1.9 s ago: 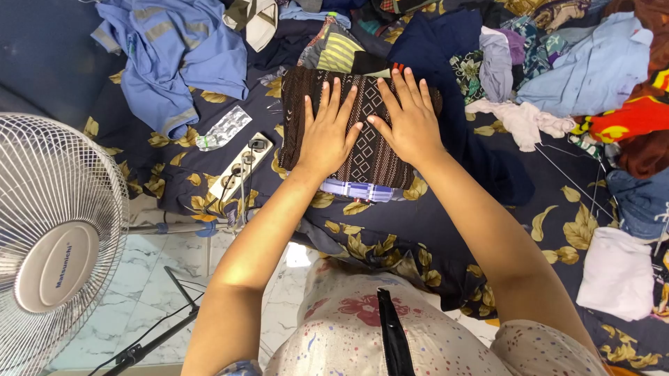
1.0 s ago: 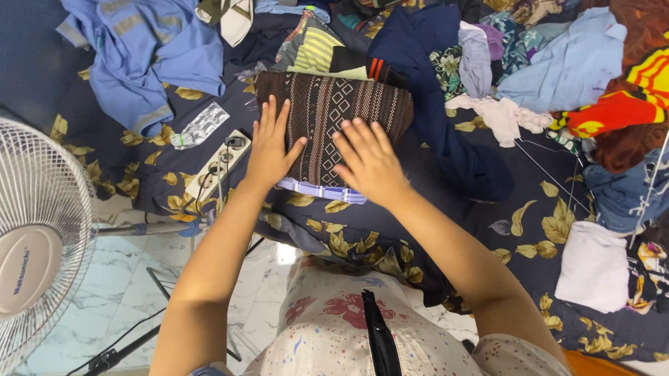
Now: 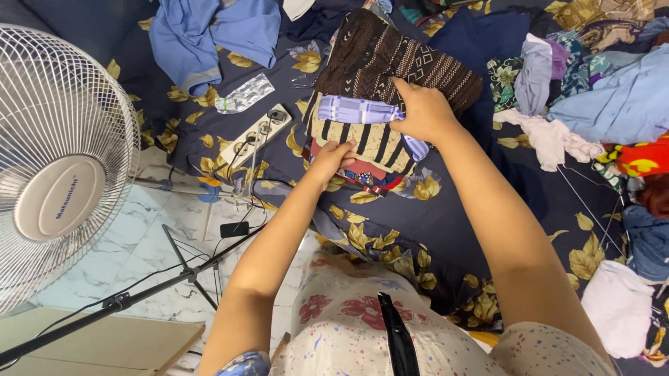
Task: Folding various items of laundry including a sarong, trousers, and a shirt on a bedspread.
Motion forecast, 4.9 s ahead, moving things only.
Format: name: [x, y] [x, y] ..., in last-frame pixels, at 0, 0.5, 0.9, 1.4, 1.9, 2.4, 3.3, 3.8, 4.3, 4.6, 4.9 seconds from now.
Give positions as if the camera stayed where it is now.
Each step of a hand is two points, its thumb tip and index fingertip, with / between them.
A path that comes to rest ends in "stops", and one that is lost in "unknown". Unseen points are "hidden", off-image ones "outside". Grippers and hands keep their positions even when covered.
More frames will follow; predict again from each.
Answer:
bundle of folded clothes with brown patterned sarong: [389, 84] [392, 82] [384, 78] [395, 73] outside [412, 80] [411, 50] stops
light blue shirt: [622, 104] [622, 104] [622, 104] [622, 104] [622, 104] [622, 104] [622, 104] [622, 104] [622, 104] [622, 104] [587, 113]
left hand: [352, 141]/[351, 149] [351, 123]/[350, 125] [318, 135]/[327, 136] [355, 89]/[364, 85] outside [370, 107]/[363, 102] [376, 88]/[373, 81] [445, 182]/[458, 153] [442, 207]/[447, 182] [437, 186]/[433, 157] [413, 177]/[405, 157]
right hand: [394, 123]/[395, 79] [399, 119]/[416, 71] [395, 121]/[404, 76] [419, 112]/[428, 67] outside [395, 126]/[398, 102] [416, 130]/[419, 120] [464, 194]/[480, 176] [523, 240]/[541, 224] [559, 188]/[581, 169] [550, 136]/[558, 124]

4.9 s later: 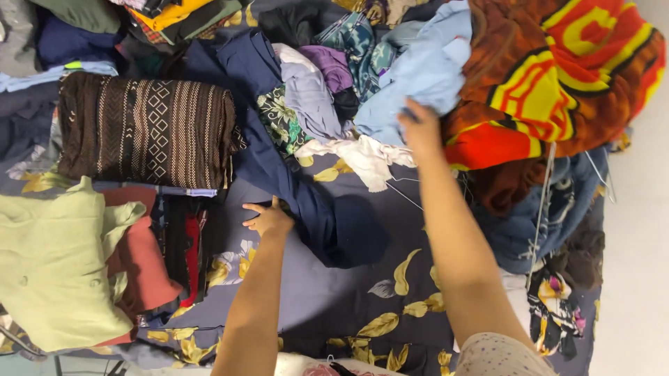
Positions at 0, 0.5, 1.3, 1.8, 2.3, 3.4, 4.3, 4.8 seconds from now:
teal patterned sarong with purple border: [353, 47] [399, 92] [399, 188] [343, 317] [336, 343] [417, 260] [411, 274] [424, 295]
light blue shirt: [420, 78] [349, 97] stops
left hand: [289, 215]/[274, 195] [288, 206]/[279, 190] [310, 222]/[307, 207] [328, 269]/[346, 241] [298, 372]/[323, 300] [347, 291]/[346, 268] [390, 324]/[401, 295] [439, 340]/[439, 325]
right hand: [395, 120]/[401, 99] [400, 111]/[416, 75] [400, 211]/[394, 205] [373, 315]/[381, 306] [436, 308]/[437, 285] [486, 282]/[500, 270] [417, 288]/[417, 275] [449, 327]/[444, 316]

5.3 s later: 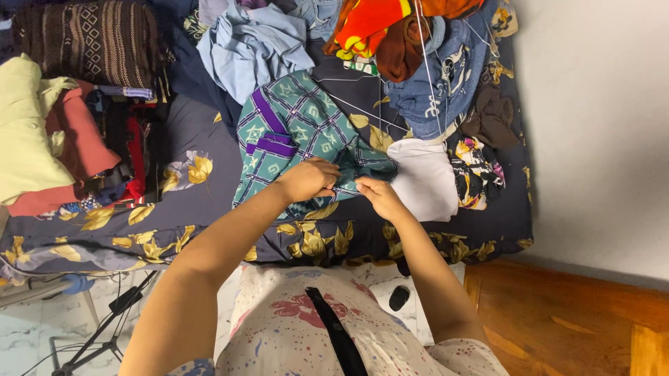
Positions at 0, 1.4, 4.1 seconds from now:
teal patterned sarong with purple border: [305, 141] [316, 115] outside
left hand: [331, 196]/[322, 188] [254, 186]/[277, 172] [41, 7]/outside
right hand: [357, 186]/[354, 182] [446, 83]/[444, 76] [553, 11]/[544, 1]

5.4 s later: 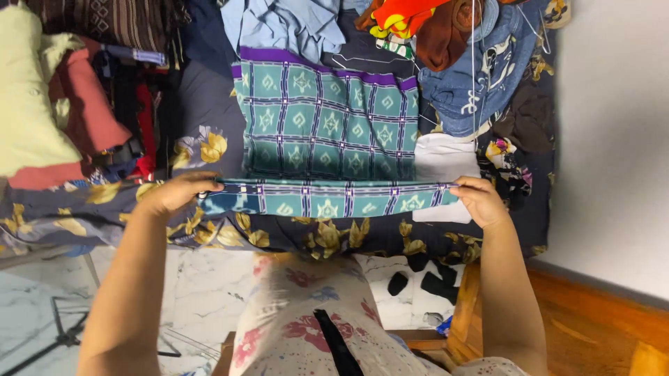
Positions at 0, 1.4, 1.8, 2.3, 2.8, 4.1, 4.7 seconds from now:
teal patterned sarong with purple border: [329, 141] [327, 140] [337, 113] [335, 172] [331, 180] [339, 193] [336, 178]
left hand: [217, 187]/[221, 179] [244, 181]/[245, 180] [194, 102]/[203, 92] [244, 221]/[250, 202] [242, 239]/[246, 220] [251, 239]/[248, 233] [245, 159]/[245, 158]
right hand: [455, 190]/[452, 187] [419, 188]/[417, 184] [490, 125]/[493, 118] [433, 227]/[426, 220] [443, 228]/[440, 218] [449, 246]/[453, 244] [423, 147]/[427, 146]

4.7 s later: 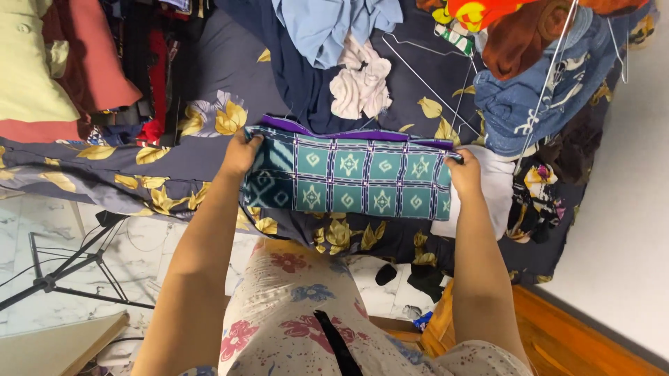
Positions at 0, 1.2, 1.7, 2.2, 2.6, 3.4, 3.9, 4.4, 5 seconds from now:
teal patterned sarong with purple border: [350, 172] [358, 188] [350, 194] [348, 203] [332, 204] [368, 195] [379, 190] [379, 193] [173, 202]
left hand: [260, 133]/[258, 131] [264, 216]/[282, 187] [261, 184]/[244, 173] [265, 198]/[265, 184] [262, 197]/[259, 175] [315, 195]/[306, 172] [333, 186]/[324, 172] [343, 189]/[340, 168] [148, 164]/[155, 120]
right hand: [445, 158]/[449, 157] [452, 219]/[445, 198] [415, 220]/[422, 205] [376, 217]/[392, 174] [354, 215]/[361, 177] [370, 191]/[390, 186] [414, 186]/[425, 181] [402, 192]/[400, 187] [311, 145]/[304, 125]

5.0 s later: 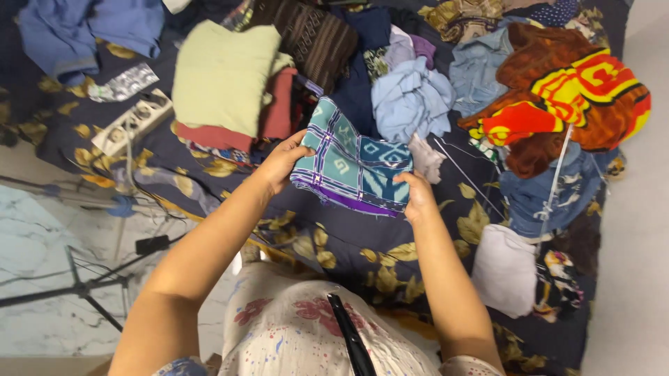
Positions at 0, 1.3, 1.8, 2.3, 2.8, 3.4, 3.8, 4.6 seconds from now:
teal patterned sarong with purple border: [353, 162] [200, 51] [216, 50] stops
navy trousers: [361, 78] [361, 78] [361, 78] [361, 78] [361, 78] [374, 103] [370, 125] [363, 126]
left hand: [313, 153]/[323, 133] [230, 86]/[230, 61] [228, 85]/[232, 61] [297, 158]/[310, 130] [318, 195]/[325, 170] [335, 148]/[337, 151] [364, 119]/[358, 116] [357, 150]/[364, 167]
right hand: [396, 179]/[394, 167] [244, 99]/[264, 79] [246, 99]/[267, 77] [340, 190]/[352, 171] [375, 214]/[373, 204] [410, 175]/[414, 166] [422, 230]/[421, 233] [382, 195]/[391, 164]

